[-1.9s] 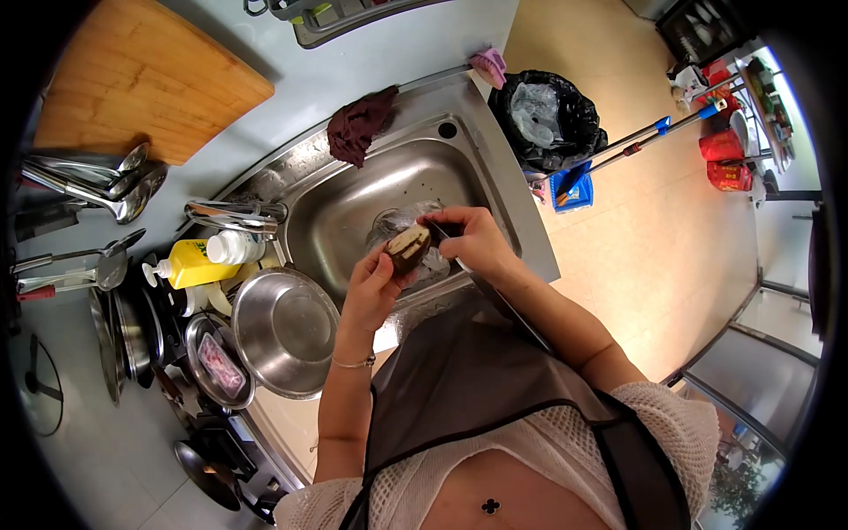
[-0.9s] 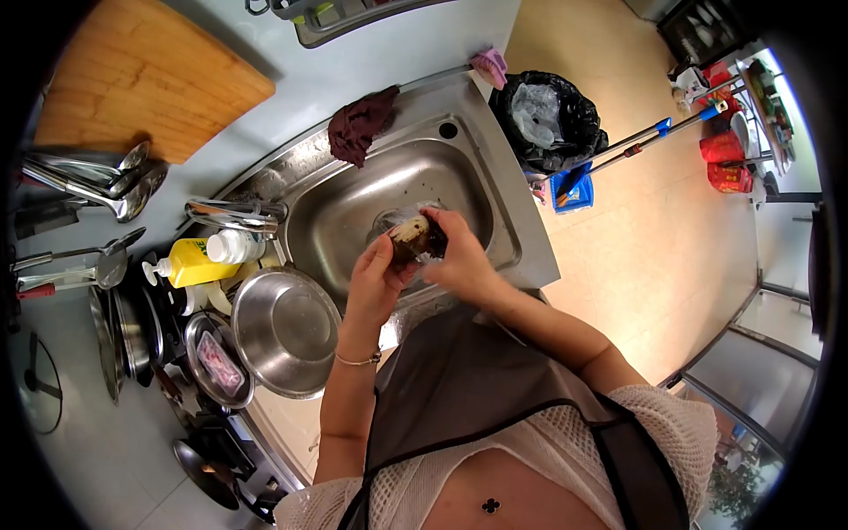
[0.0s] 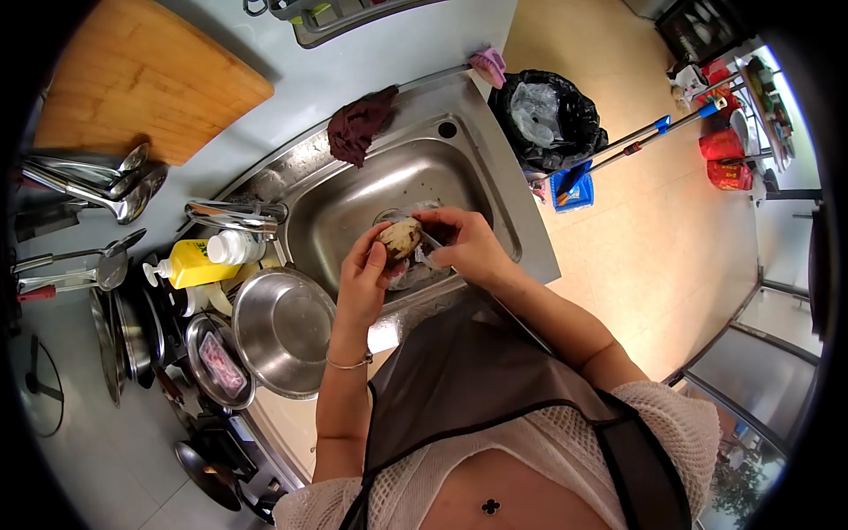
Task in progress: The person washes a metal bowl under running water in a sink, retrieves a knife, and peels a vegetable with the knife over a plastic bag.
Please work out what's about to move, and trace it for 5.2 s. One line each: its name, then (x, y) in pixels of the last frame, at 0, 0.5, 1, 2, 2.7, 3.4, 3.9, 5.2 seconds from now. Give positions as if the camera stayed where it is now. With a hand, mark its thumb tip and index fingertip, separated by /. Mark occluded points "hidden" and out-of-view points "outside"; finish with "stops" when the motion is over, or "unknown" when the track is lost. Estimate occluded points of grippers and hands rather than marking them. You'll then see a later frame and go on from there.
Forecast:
oval taro root: (400, 240) (401, 240) (401, 239) (382, 260) (401, 245) (401, 248) (399, 244) (404, 252)
small metal knife: (432, 241) (435, 236) (437, 238) (452, 220) (446, 230) (439, 240) stops
right hand: (434, 255)/(416, 213) (433, 257)/(414, 218) (443, 258)/(422, 215) (454, 215)/(452, 180) (429, 266)/(416, 207) (437, 263)/(415, 227) stops

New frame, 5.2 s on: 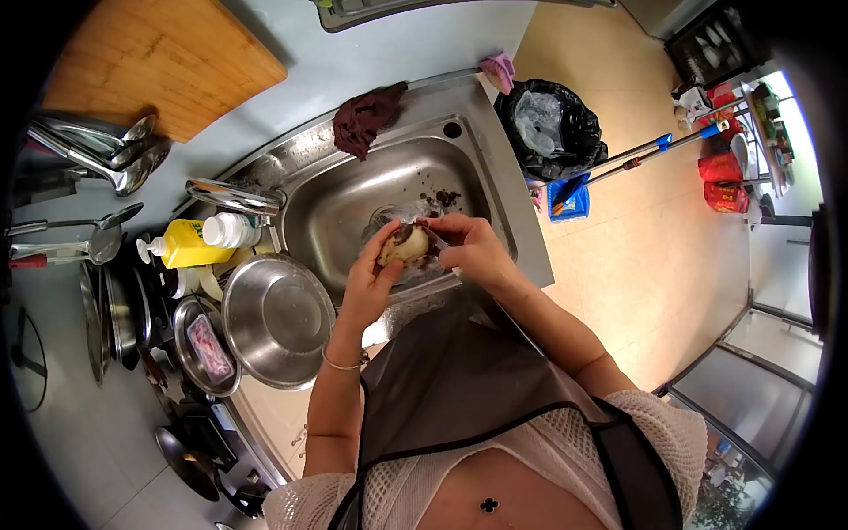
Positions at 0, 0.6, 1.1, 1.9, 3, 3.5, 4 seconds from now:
oval taro root: (405, 244) (418, 239) (425, 232) (418, 236) (412, 241) stops
small metal knife: (439, 240) (455, 230) (441, 258) (432, 256) (446, 234) (435, 254) (437, 237)
left hand: (403, 257)/(397, 223) (410, 255)/(412, 217) (420, 246)/(409, 210) (407, 251)/(398, 218) stops
right hand: (439, 262)/(419, 221) (455, 251)/(433, 221) (442, 266)/(440, 205) (431, 262)/(419, 219) (442, 255)/(425, 215) (434, 261)/(425, 216) (438, 255)/(428, 214)

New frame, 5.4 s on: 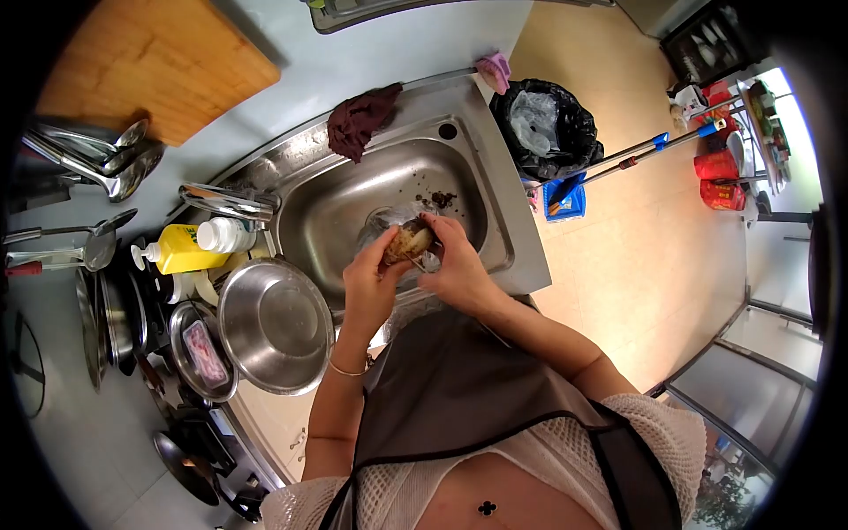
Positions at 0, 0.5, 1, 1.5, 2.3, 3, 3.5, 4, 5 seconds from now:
oval taro root: (409, 242) (409, 247) (409, 248) (411, 249) (412, 246) (410, 246) (409, 244) (415, 249) (341, 275)
small metal knife: (424, 264) (422, 265) (443, 240) (440, 238) (422, 260) (428, 256) (428, 261) (448, 243) (449, 235)
left hand: (403, 263)/(393, 230) (408, 267)/(395, 231) (409, 263)/(396, 232) (410, 264)/(398, 233) (406, 259)/(401, 226) (390, 254)/(401, 226) (411, 262)/(400, 225) (412, 266)/(401, 231) (351, 292)/(328, 259)
right hand: (423, 264)/(422, 213) (422, 267)/(424, 218) (427, 265)/(423, 219) (437, 257)/(425, 223) (433, 260)/(426, 221) (431, 263)/(423, 229) (437, 262)/(428, 220) (443, 258)/(426, 225) (449, 250)/(431, 217)

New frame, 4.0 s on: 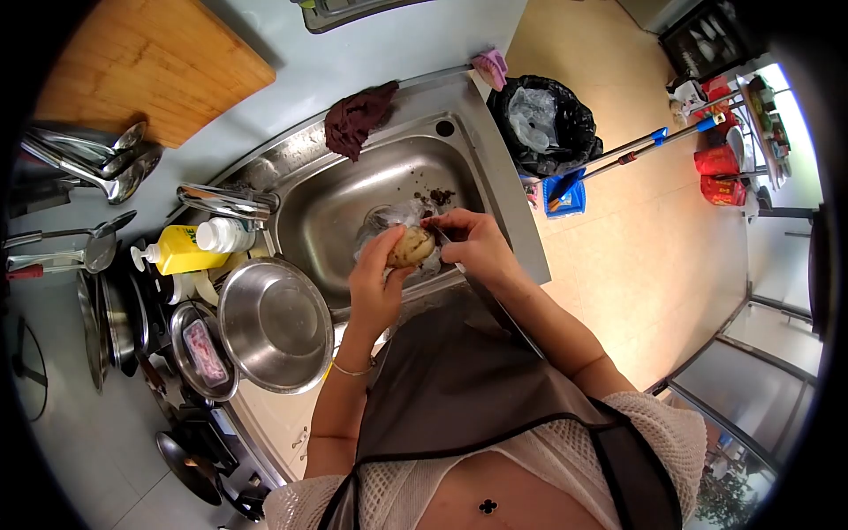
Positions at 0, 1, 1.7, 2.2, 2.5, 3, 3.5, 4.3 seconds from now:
oval taro root: (411, 246) (339, 272) (307, 342) stops
small metal knife: (444, 240) (446, 232) (455, 225) (461, 228) (473, 243) (428, 249) (418, 267) (425, 238)
left hand: (409, 263)/(397, 228) (348, 290)/(324, 257) (390, 262)/(388, 258) (416, 261)/(408, 252) (406, 270)/(394, 261) (357, 247)/(373, 223) (383, 261)/(370, 225) (397, 257)/(383, 217)
right hand: (439, 255)/(422, 222) (446, 247)/(428, 214) (453, 235)/(446, 216) (459, 245)/(446, 228) (465, 262)/(453, 239) (433, 263)/(419, 214) (424, 285)/(409, 214) (423, 259)/(401, 217)

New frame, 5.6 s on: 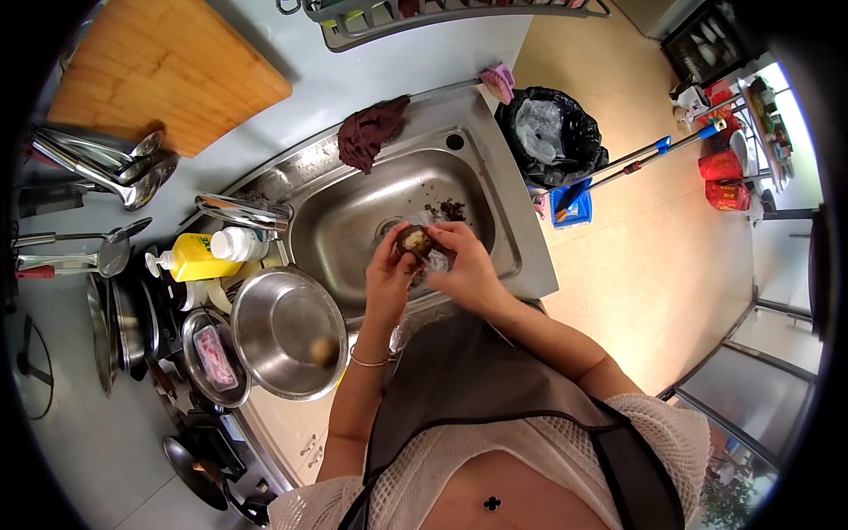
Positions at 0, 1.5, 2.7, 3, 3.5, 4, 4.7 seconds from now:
round brown taro root: (415, 242) (415, 242) (421, 252) (416, 256) (421, 260) (418, 259) (415, 251)
small metal knife: (429, 266) (432, 267) (448, 251) (437, 260) stops
left hand: (410, 253)/(406, 224) (415, 256)/(405, 222) (417, 269)/(412, 229) (413, 267)/(412, 232) (411, 274)/(417, 234) (414, 272)/(415, 232) (401, 256)/(412, 230)

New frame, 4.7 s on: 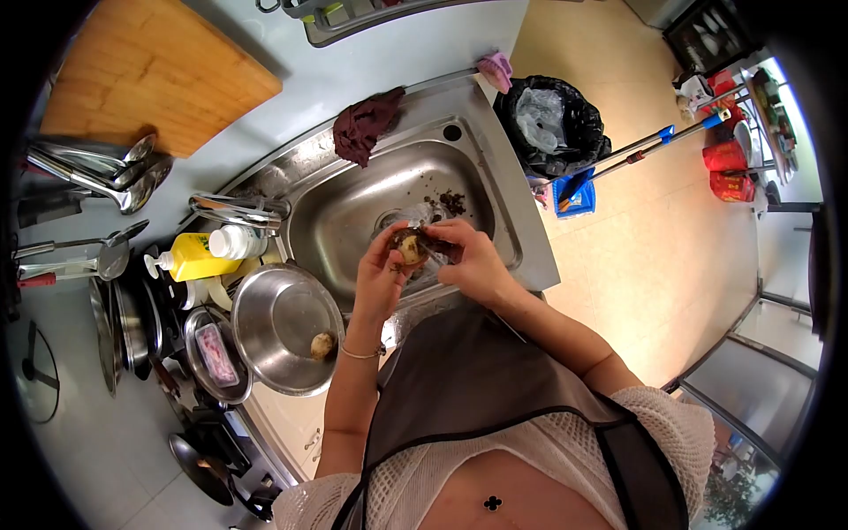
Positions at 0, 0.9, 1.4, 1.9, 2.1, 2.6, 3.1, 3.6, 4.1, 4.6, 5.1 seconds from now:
small metal knife: (437, 258) (433, 265) (429, 265) (431, 267) (425, 270) (425, 266) (431, 264) (429, 273) (428, 279) (439, 258) (439, 252)
left hand: (394, 252)/(406, 224) (396, 265)/(395, 229) (402, 265)/(396, 229) (410, 265)/(396, 223) (411, 267)/(400, 224) (412, 263)/(401, 220) (410, 258)/(398, 219) (408, 257)/(399, 224) (406, 256)/(398, 226) (408, 270)/(401, 235) (401, 262)/(399, 228)
right hand: (437, 270)/(423, 229) (436, 275)/(420, 233) (436, 272)/(420, 235) (434, 267)/(431, 214) (431, 278)/(419, 226) (436, 266)/(426, 230) (436, 271)/(427, 225) (436, 283)/(426, 230) (435, 283)/(426, 232) (440, 278)/(423, 245) (441, 269)/(427, 233)

